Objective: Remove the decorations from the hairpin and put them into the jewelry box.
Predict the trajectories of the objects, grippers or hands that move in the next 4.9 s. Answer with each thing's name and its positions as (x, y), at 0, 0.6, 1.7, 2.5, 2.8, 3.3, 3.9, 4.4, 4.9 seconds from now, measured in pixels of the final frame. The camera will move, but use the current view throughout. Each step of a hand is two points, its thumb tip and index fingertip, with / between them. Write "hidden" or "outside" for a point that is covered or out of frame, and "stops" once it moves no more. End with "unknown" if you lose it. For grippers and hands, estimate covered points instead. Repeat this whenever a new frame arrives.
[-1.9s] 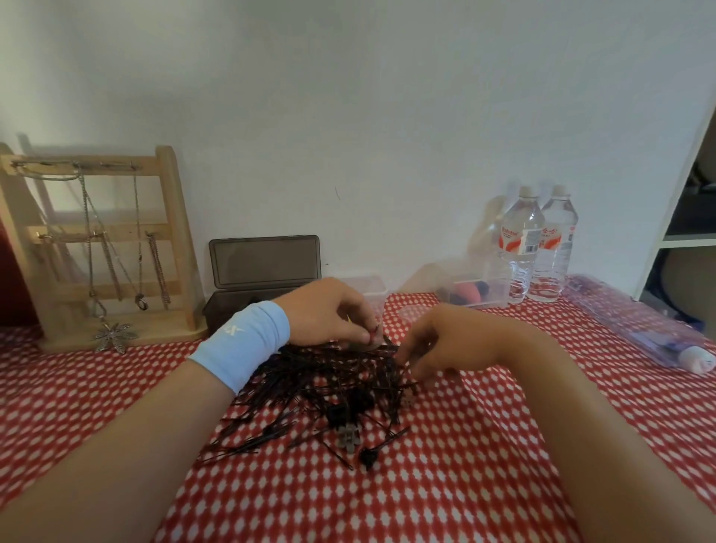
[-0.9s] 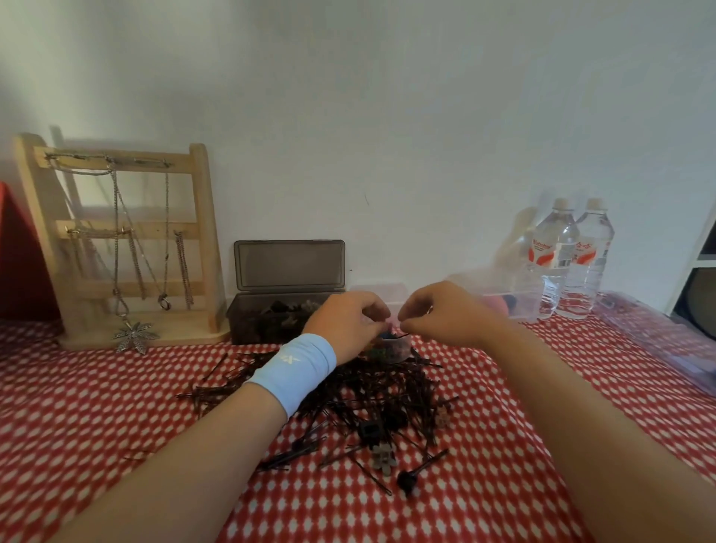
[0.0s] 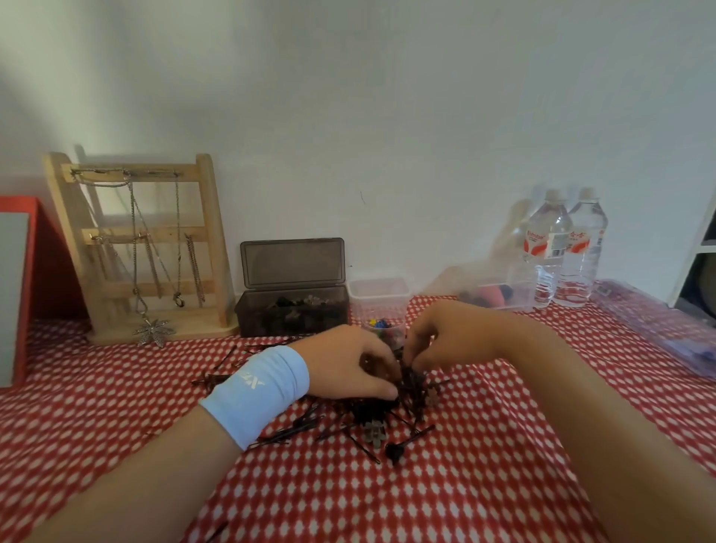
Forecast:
small grey claw clip: (375, 433) (375, 433) (375, 416) hidden hidden hidden hidden hidden hidden
small black claw clip: (364, 412) (368, 406) (388, 375) hidden hidden hidden hidden hidden hidden
black flower decoration: (394, 452) (394, 452) (394, 452) (394, 452) (394, 452) (400, 438) hidden hidden hidden
left hand: (400, 387)/(402, 375) (369, 399)/(365, 384) (370, 408)/(378, 404) (297, 290)/(301, 268) (362, 344)/(366, 340) (407, 441)/(417, 431) (317, 289)/(321, 275) (398, 307)/(390, 291) (391, 309)/(389, 307)
right hand: (411, 365)/(403, 364) (370, 402)/(359, 384) (385, 388)/(364, 382) (318, 288)/(315, 274) (366, 319)/(357, 320) (432, 407)/(414, 393) (402, 337)/(398, 334) (388, 290)/(391, 291) (425, 373)/(424, 365)

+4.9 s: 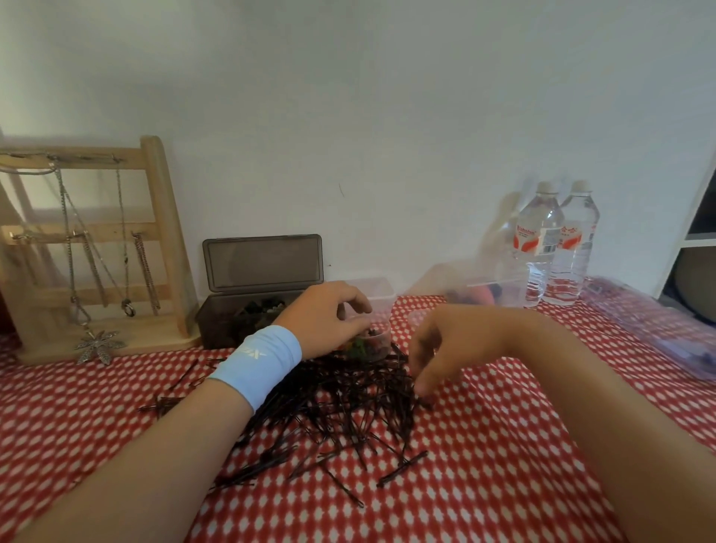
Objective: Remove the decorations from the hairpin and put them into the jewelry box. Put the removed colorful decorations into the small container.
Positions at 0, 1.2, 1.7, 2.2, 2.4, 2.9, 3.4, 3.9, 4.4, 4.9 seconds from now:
small round clear container: (367, 345) (255, 327) (190, 334) (154, 368) stops
pile of black hairpins: (333, 401) (333, 401) (257, 417) (319, 406) (334, 407) (339, 413) (315, 409) stops
left hand: (374, 315)/(372, 313) (263, 325)/(259, 298) (200, 341)/(195, 328) (317, 411)/(322, 361) (315, 402)/(322, 354) (374, 415)/(368, 397) (331, 338)/(330, 346) (163, 330)/(165, 304) (187, 337)/(185, 291) (310, 287)/(318, 267)
right hand: (413, 390)/(412, 380) (351, 333)/(338, 319) (258, 401)/(265, 354) (325, 389)/(326, 352) (367, 348)/(344, 334) (374, 418)/(364, 389) (336, 359)/(330, 344) (171, 330)/(190, 327) (241, 291)/(238, 290) (372, 311)/(348, 281)

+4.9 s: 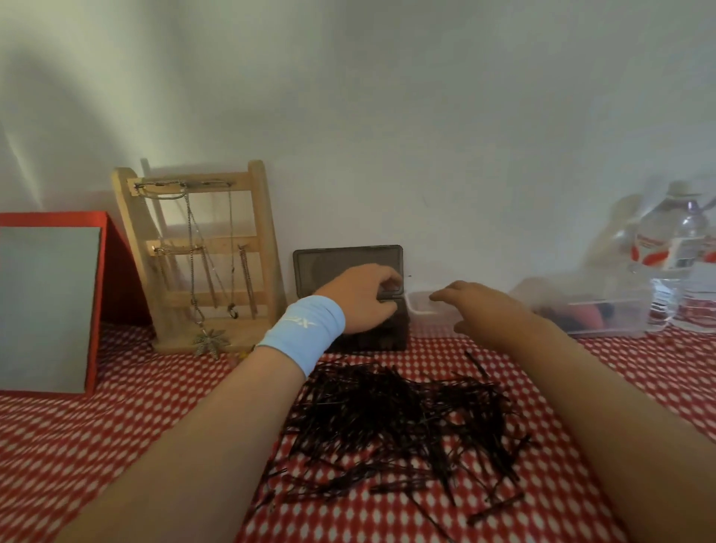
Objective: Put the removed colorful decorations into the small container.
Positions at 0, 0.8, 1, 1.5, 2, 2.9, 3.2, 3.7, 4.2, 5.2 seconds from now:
transparent lidded plastic box: (431, 312) (430, 287) (440, 299) (445, 314) (439, 311) (443, 307) stops
pile of black hairpins: (386, 423) (386, 423) (386, 423) (386, 423) (386, 423) (386, 423) (413, 440) (407, 445) (396, 440) (359, 448)
left hand: (394, 300)/(402, 279) (416, 282)/(403, 245) (426, 319)/(411, 249) (440, 329)/(429, 300) (429, 313)/(423, 276) (448, 347)/(454, 342) (474, 399)/(453, 367) (499, 460)/(491, 391) (447, 423)/(449, 372) (245, 504)/(245, 507)
right hand: (456, 325)/(430, 293) (462, 262)/(443, 250) (473, 245)/(457, 239) (461, 297)/(462, 269) (453, 308)/(449, 271) (474, 369)/(471, 358) (472, 374)/(464, 380) (526, 458)/(475, 393) (471, 409)/(452, 389) (301, 476)/(286, 447)

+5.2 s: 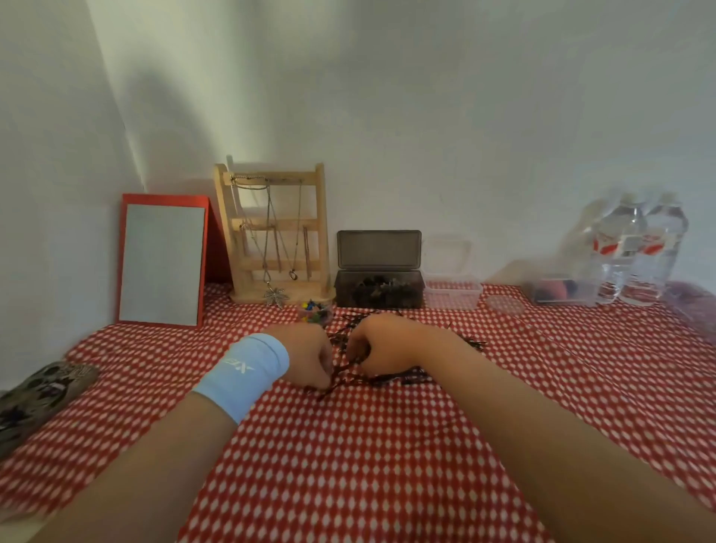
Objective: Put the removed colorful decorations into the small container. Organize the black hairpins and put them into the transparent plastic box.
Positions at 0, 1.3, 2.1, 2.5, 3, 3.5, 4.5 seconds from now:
pile of black hairpins: (386, 367) (406, 358) (406, 358) (406, 358) (406, 358) (409, 361) (403, 356)
left hand: (330, 379)/(329, 381) (321, 314)/(305, 284) (344, 359)/(350, 335) (317, 330)/(340, 319) (342, 314)/(352, 319) (368, 324)/(375, 311) (418, 332)/(418, 294)
right hand: (360, 367)/(347, 355) (347, 326)/(327, 322) (391, 304)/(364, 306) (432, 315)/(418, 310) (405, 307)/(380, 310) (403, 318)/(381, 323) (439, 355)/(423, 326)

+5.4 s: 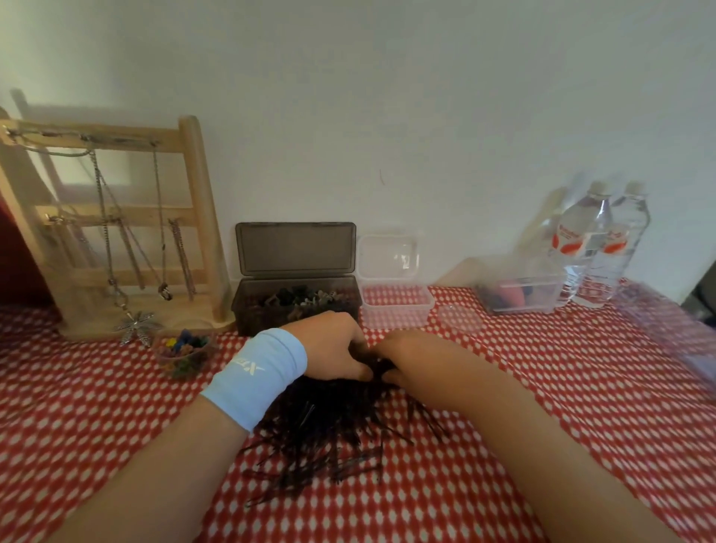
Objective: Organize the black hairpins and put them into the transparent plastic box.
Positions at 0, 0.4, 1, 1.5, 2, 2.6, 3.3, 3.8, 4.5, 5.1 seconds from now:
bundle of black hairpins: (375, 363) (380, 337) (370, 325) (387, 311) (373, 306) (371, 302) (395, 250) (408, 242) (388, 250) (403, 273)
left hand: (374, 373)/(358, 368) (374, 347)/(368, 338) (364, 333)/(361, 328) (351, 315)/(361, 315) (360, 274)/(376, 250) (361, 281)/(380, 260) (379, 298)/(390, 310) (385, 323)/(387, 334) (374, 281)/(396, 279) (377, 261)/(400, 248)
right hand: (381, 370)/(371, 354) (383, 343)/(377, 345) (356, 341)/(375, 356) (368, 315)/(377, 325) (352, 314)/(345, 314) (351, 310)/(338, 308) (382, 244)/(380, 236) (394, 232)/(392, 225) (373, 252)/(358, 252) (380, 279)/(379, 287)

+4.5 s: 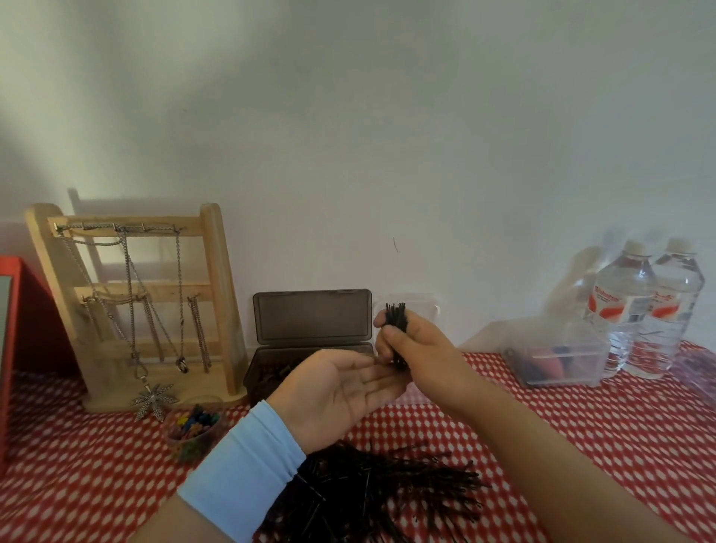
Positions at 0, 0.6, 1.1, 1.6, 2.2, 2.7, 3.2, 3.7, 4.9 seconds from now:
bundle of black hairpins: (396, 334) (414, 356) (404, 368) (404, 387) (404, 387) (404, 387) (404, 387) hidden hidden
bundle of black hairpins: hidden hidden hidden hidden hidden (332, 461) (341, 446) (336, 416) (361, 401)
left hand: (383, 363)/(409, 358) (389, 337)/(414, 322) (387, 366)/(398, 343) (384, 374)/(390, 369) (349, 465)/(336, 443) (327, 458)/(325, 443) (339, 438)/(332, 446) (342, 402)/(336, 390) (318, 337)/(338, 347)
right hand: (385, 327)/(369, 327) (393, 355)/(393, 365) (404, 369)/(388, 353) (401, 370)/(387, 375) (373, 464)/(367, 453) (327, 473)/(344, 460) (346, 439)/(341, 443) (338, 427)/(323, 442) (347, 404)/(340, 406)

